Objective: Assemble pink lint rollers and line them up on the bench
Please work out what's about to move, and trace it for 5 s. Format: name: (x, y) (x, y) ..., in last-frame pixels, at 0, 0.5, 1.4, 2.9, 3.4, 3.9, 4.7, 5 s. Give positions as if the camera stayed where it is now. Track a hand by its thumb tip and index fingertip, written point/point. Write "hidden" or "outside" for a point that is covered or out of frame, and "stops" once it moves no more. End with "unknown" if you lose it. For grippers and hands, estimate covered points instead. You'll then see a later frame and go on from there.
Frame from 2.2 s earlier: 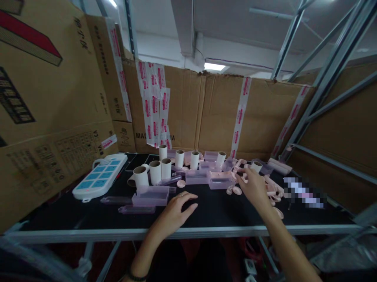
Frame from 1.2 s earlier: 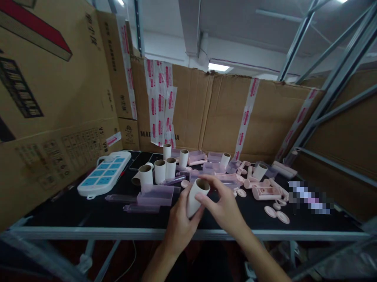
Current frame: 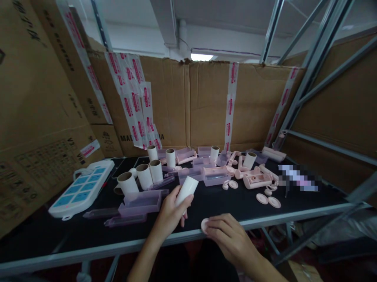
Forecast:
white lint paper roll: (186, 192) (196, 203) (192, 200) (191, 191) (193, 192) (191, 193) (190, 198) (192, 198)
round pink end cap: (206, 226) (209, 193) (199, 188) hidden hidden hidden hidden hidden
round pink end cap: (233, 184) (233, 184) (233, 184) (222, 222) (205, 200) (203, 199) (188, 206) (189, 206)
left hand: (193, 196)/(192, 194) (200, 213)/(199, 191) (197, 208)/(195, 190) (184, 184)/(179, 185) (187, 188)/(180, 186) (185, 191)/(176, 189) (182, 190)/(183, 186) (183, 189)/(187, 186)
right hand: (213, 236)/(202, 234) (211, 187)/(206, 185) (202, 201)/(199, 183) (230, 229)/(225, 227) (211, 198)/(208, 193) (204, 208)/(209, 191) (198, 210)/(195, 194) (198, 209)/(196, 194)

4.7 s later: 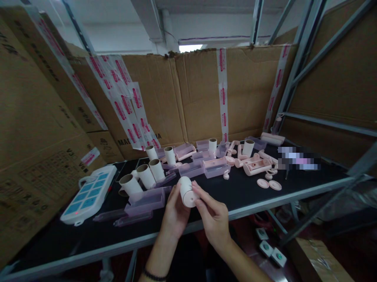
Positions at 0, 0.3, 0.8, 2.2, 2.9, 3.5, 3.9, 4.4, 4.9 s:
round pink end cap: (190, 199) (191, 198) (200, 190) (210, 190) (212, 192) (200, 198) (186, 212) (185, 210) (187, 215)
pink roller housing: (257, 165) (257, 165) (257, 165) (257, 165) (257, 165) (257, 165) (257, 165) (252, 168) (254, 157)
left hand: (181, 185)/(183, 181) (183, 184)/(186, 181) (181, 184)/(177, 184) (193, 199)/(173, 197) (197, 199)/(174, 200) (180, 188)/(173, 179) (183, 189)/(186, 180) (182, 188)/(185, 182) (183, 187)/(187, 184)
right hand: (197, 201)/(192, 187) (197, 200)/(194, 186) (200, 199)/(202, 179) (212, 186)/(208, 182) (217, 188)/(210, 182) (207, 207)/(204, 191) (250, 176)/(241, 170) (257, 173)/(254, 173) (255, 155)/(255, 154)

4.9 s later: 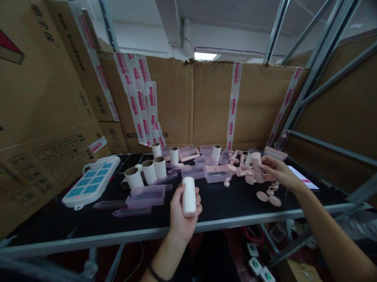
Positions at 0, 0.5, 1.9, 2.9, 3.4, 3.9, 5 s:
white lint paper roll: (188, 196) (189, 194) (198, 197) (209, 209) (211, 205) (212, 207) (184, 197)
pink roller housing: (258, 168) (244, 169) (206, 194) (221, 208) (221, 205) (221, 208) (193, 192)
left hand: (187, 186)/(190, 184) (186, 185)/(189, 183) (196, 185)/(192, 178) (216, 199)/(211, 186) (219, 203)/(206, 175) (222, 204)/(211, 177) (184, 181)/(188, 180)
right hand: (260, 166)/(260, 165) (249, 158)/(242, 157) (208, 177)/(200, 181) (222, 180)/(215, 186) (223, 178)/(217, 186) (221, 181)/(213, 187) (236, 179)/(236, 182)

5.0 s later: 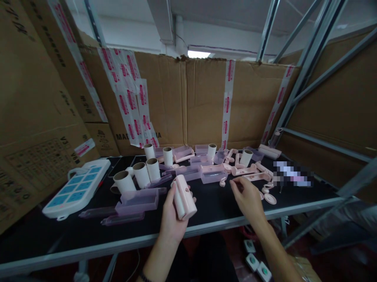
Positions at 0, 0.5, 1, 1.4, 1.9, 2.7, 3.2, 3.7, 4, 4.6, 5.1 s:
white lint paper roll: (178, 201) (176, 206) (175, 207) (177, 206) (186, 209) (184, 217) (177, 212) (175, 203) stops
pink roller housing: (187, 196) (184, 201) (183, 202) (186, 201) (198, 205) (196, 213) (189, 206) (185, 198) (187, 198) stops
translucent purple handle: (162, 180) (162, 180) (157, 181) (193, 164) (220, 195) (220, 204) (208, 192) (199, 183) (205, 184) (203, 189) (203, 189)
pink heart loop cap: (223, 182) (223, 182) (223, 182) (223, 182) (223, 182) (223, 182) (225, 181) (227, 181) (229, 176) (220, 177) (221, 179)
left hand: (178, 184)/(183, 182) (178, 189)/(181, 189) (177, 190)/(181, 189) (180, 189)/(183, 189) (196, 194)/(187, 185) (197, 201)/(182, 187) (185, 194)/(176, 187) (181, 188)/(177, 184) (183, 188)/(178, 185) (185, 189)/(179, 186) (187, 189)/(180, 186)
right hand: (232, 179)/(232, 182) (173, 168)/(170, 164) (157, 151)/(158, 154) (197, 166)/(198, 162) (225, 192)/(223, 192) (224, 203)/(222, 200) (232, 191)/(225, 190) (224, 182)/(229, 185) (232, 174)/(227, 175) (223, 177)/(218, 178) (222, 178)/(218, 179)

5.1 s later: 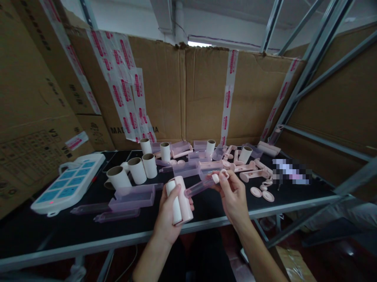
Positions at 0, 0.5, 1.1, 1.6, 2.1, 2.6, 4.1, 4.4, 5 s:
white lint paper roll: (174, 201) (174, 200) (180, 204) (182, 194) (211, 165) (208, 173) (278, 137) (266, 147) (260, 151)
pink roller housing: (184, 198) (183, 199) (191, 198) (189, 186) (214, 160) (209, 167) (283, 132) (269, 143) (263, 147)
translucent purple handle: (200, 186) (200, 187) (207, 186) (200, 169) (220, 146) (213, 154) (296, 119) (276, 132) (270, 139)
pink heart loop cap: (219, 177) (219, 178) (226, 174) (210, 155) (223, 131) (216, 141) (313, 101) (283, 122) (275, 129)
translucent purple roller cover: (209, 173) (209, 173) (209, 173) (209, 173) (209, 173) (210, 176) (277, 139) (265, 149) (259, 152)
left hand: (183, 187)/(177, 184) (184, 185)/(180, 183) (188, 189)/(174, 184) (177, 185)/(172, 181) (182, 178)/(176, 168) (181, 181)/(177, 171) (184, 187)/(181, 169) stops
right hand: (221, 176)/(216, 177) (221, 177)/(215, 179) (224, 174)/(219, 174) (191, 201)/(192, 187) (220, 162)/(218, 157) (216, 170)/(213, 164) (281, 138)/(287, 133) (269, 148)/(275, 146) (263, 153)/(265, 150)

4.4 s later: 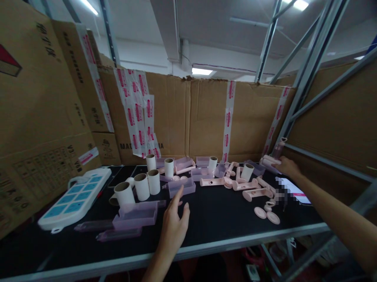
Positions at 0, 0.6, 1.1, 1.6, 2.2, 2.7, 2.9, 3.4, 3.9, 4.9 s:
white lint paper roll: (269, 164) (264, 168) hidden hidden (264, 173) stops
pink roller housing: (272, 161) (267, 164) hidden hidden (266, 169) stops
translucent purple handle: (278, 150) (273, 156) hidden hidden (271, 160) stops
pink heart loop cap: (283, 141) (276, 148) stops
translucent purple roller cover: (269, 166) (263, 169) hidden hidden (263, 175) stops
white lint paper roll: (247, 172) (247, 172) (247, 172) (256, 163) (191, 204) (186, 207) (198, 213) (200, 219) (182, 214) (188, 210)
round pink end cap: (260, 212) (260, 212) (260, 212) (260, 212) (259, 214) (231, 241) (226, 209) (210, 210) hidden hidden
round pink end cap: (273, 218) (273, 218) (273, 218) (273, 218) (273, 218) (273, 218) (273, 218) (273, 218) (273, 218) (201, 225)
left hand: (186, 204)/(184, 188) (187, 205)/(185, 189) (188, 207)/(191, 195) (191, 210)/(197, 204) (194, 211)/(192, 198) (191, 209)/(191, 202) (204, 221)/(203, 210) (209, 229)/(207, 213) (186, 207)/(183, 192) (184, 203)/(179, 199)
right hand: (273, 165)/(278, 163) (268, 170)/(270, 167) (260, 165)/(260, 163) (257, 159)/(263, 152) (251, 224)/(254, 206) (238, 249)/(228, 241) (228, 210)/(224, 201) (209, 203)/(201, 201) (249, 208)/(246, 199) (207, 228)/(201, 212)

